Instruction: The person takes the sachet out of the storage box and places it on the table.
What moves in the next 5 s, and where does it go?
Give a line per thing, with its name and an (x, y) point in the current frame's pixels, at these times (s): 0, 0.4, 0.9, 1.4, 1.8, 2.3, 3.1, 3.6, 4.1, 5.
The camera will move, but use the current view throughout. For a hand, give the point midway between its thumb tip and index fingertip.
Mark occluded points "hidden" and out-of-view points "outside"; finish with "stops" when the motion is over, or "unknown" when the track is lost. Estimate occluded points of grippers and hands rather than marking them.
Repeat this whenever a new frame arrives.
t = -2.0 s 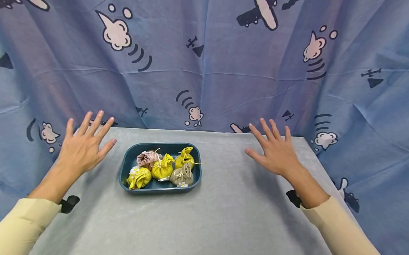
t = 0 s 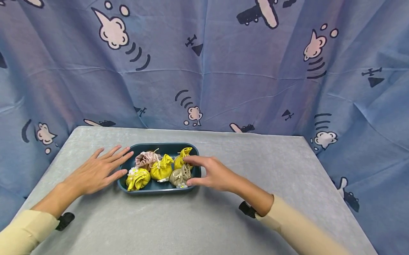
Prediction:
beige sachet with white daisy: (180, 177) (179, 177) (179, 178) (179, 178) (179, 178) (179, 178) (184, 173) (203, 163) (223, 158) (233, 158)
right hand: (191, 171) (188, 171) (184, 173) (183, 175) (183, 174) (184, 171) (190, 158) (208, 148) (231, 144) (242, 145)

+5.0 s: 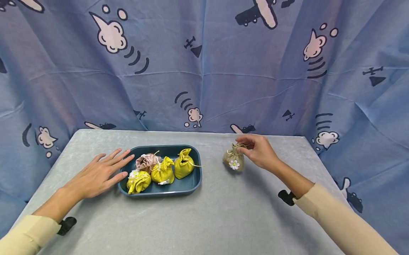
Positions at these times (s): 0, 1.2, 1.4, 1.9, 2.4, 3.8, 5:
right hand: (243, 146) (232, 145) (220, 145) (193, 152) (185, 155) (188, 159) (197, 147)

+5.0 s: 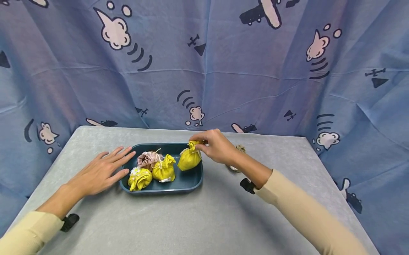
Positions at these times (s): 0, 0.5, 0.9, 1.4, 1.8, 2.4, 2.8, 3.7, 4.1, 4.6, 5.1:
yellow drawstring sachet: (189, 158) (202, 149) (212, 146) (218, 152) stops
right hand: (199, 145) (211, 136) (221, 133) (227, 140) (227, 145) (224, 143) (208, 144) (174, 157) (170, 159) (167, 163) (168, 164)

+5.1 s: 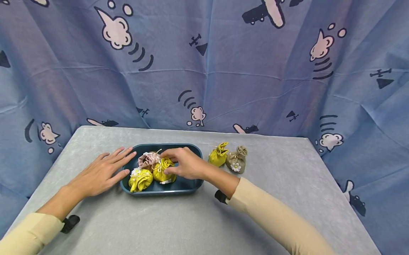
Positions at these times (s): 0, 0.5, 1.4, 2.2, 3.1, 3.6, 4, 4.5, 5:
yellow drawstring sachet: (164, 171) (165, 172) (164, 174) (171, 170) (198, 156) (214, 156) (222, 164) (223, 173) (219, 176)
right hand: (168, 165) (168, 166) (169, 165) (177, 158) (206, 144) (224, 144) (231, 152) (231, 161) (227, 166)

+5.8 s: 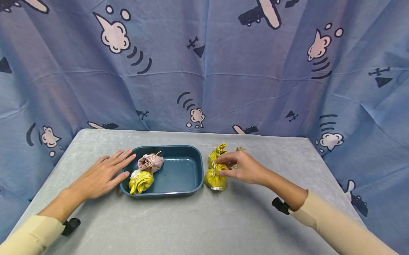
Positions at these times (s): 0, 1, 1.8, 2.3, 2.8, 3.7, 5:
right hand: (224, 169) (196, 162) (169, 169) (161, 172) (153, 176) (144, 180) (147, 176)

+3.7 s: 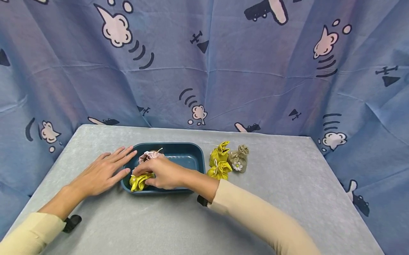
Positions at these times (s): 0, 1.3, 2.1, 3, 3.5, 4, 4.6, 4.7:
yellow drawstring sachet: (141, 181) (148, 181) (158, 175) (181, 162) (200, 153) (223, 150) (238, 154) (238, 156)
right hand: (146, 178) (149, 174) (160, 163) (185, 150) (207, 140) (232, 136) (248, 141) (249, 142)

